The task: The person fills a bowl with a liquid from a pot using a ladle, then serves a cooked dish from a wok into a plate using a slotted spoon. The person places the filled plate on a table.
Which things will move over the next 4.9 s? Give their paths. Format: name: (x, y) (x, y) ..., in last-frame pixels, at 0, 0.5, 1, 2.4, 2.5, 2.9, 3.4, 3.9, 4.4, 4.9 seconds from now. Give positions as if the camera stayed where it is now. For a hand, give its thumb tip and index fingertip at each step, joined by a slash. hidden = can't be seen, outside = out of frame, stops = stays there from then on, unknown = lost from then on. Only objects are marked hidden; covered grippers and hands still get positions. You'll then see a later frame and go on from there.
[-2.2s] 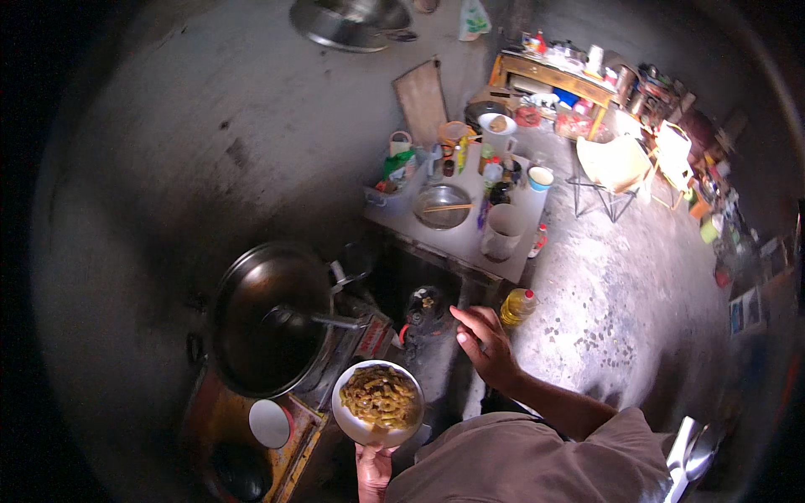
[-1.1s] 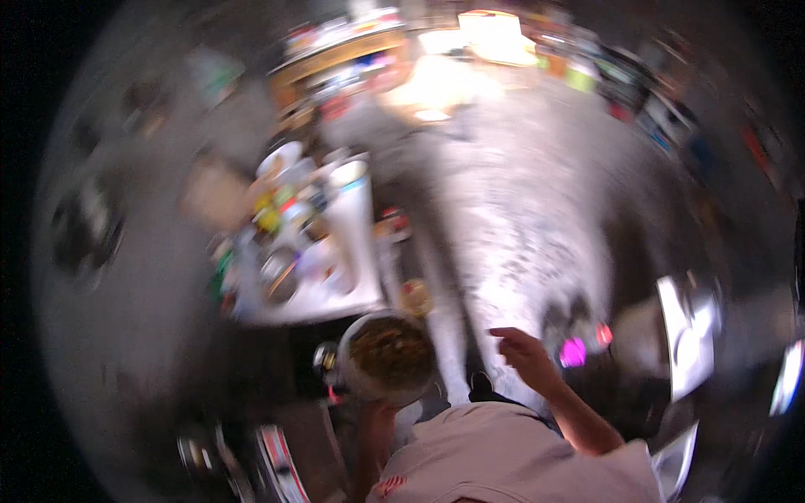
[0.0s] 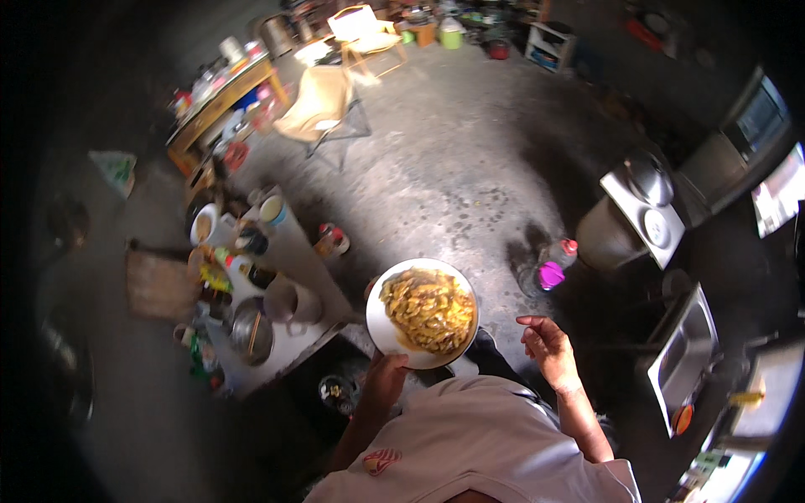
white plate of stir-fried food: (423, 313) (413, 329) (367, 299) (304, 257) stops
translucent plastic measuring jug: (292, 302) (292, 302) (292, 302) (292, 302) (292, 302) (318, 321) (392, 441) outside outside outside
left hand: (403, 364)/(404, 348) (419, 376)/(404, 354) (373, 333)/(366, 328) (315, 324)/(302, 338) (315, 323)/(305, 336) (342, 334)/(351, 333) (424, 451)/(440, 437) outside outside outside
right hand: (526, 333)/(520, 324) (468, 339)/(455, 336) (403, 292)/(398, 296) (345, 264)/(348, 266) (357, 264)/(360, 266) (411, 242)/(411, 245) (373, 260)/(374, 261) (371, 292)/(373, 292) (400, 280)/(401, 280) (404, 280)/(403, 280)

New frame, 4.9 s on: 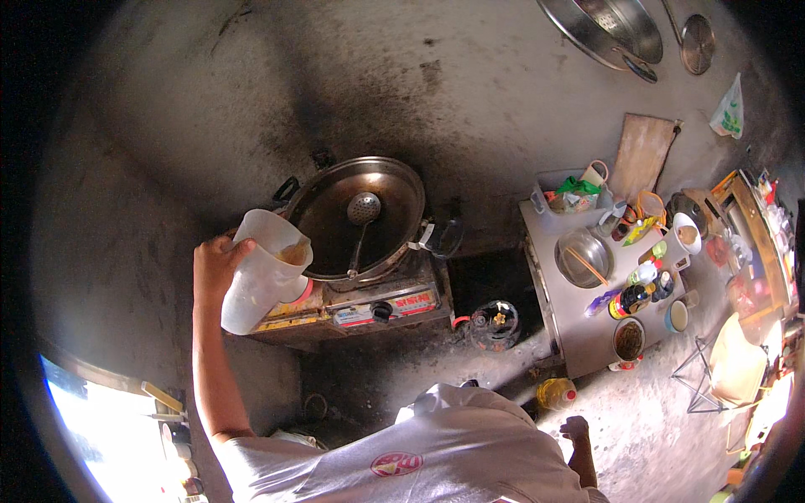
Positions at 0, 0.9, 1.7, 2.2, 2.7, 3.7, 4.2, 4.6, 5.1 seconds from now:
white plate of stir-fried food: (629, 340) (629, 340) (629, 340) (629, 340) (629, 340) (615, 352) (611, 399) (625, 405) (626, 411)
translucent plastic measuring jug: (265, 270) (244, 267) (381, 195) (609, 333) (589, 329) stops
left hand: (250, 245)/(231, 261) (271, 249)/(239, 250) (350, 215)/(310, 209) (563, 324)/(557, 330) (551, 339)/(552, 341) (520, 349)/(516, 345) (552, 291)/(551, 290) (553, 275)/(555, 271) (566, 272)/(575, 265)
right hand: (566, 422)/(565, 421) (562, 421)/(560, 423) (577, 439)/(574, 441) (584, 446)/(580, 446) (592, 394)/(588, 394) (595, 378)/(591, 377) (570, 429)/(574, 426) (588, 438)/(590, 437) (587, 448)/(587, 447)

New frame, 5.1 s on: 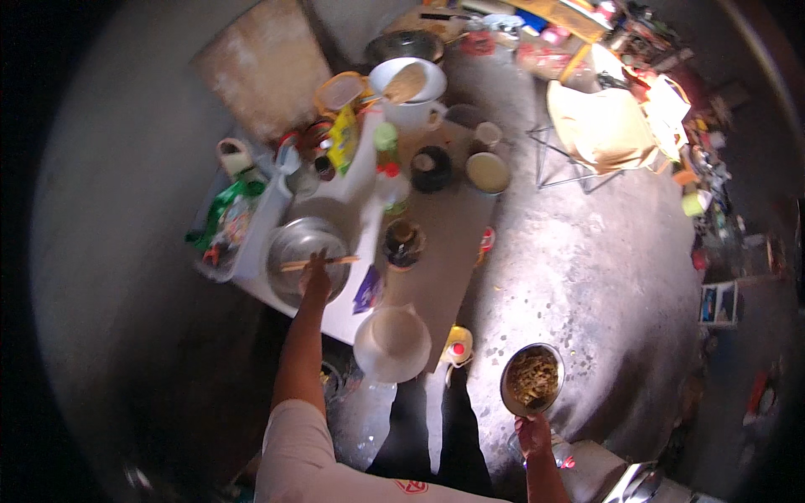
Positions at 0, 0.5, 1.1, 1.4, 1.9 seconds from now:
white plate of stir-fried food: (532, 380) (545, 384) (639, 365) (672, 355) (679, 331)
pair of wooden chopsticks: (320, 263) (286, 226) (556, 378) (609, 354) (628, 381)
left hand: (322, 270)/(323, 251) (284, 244)/(282, 235) (525, 360)/(530, 391) (588, 354)/(582, 368) (631, 348)/(622, 335)
right hand: (529, 413)/(529, 406) (533, 414)/(532, 407) (612, 385)/(604, 379) (644, 371)/(637, 366) (653, 350)/(648, 345)

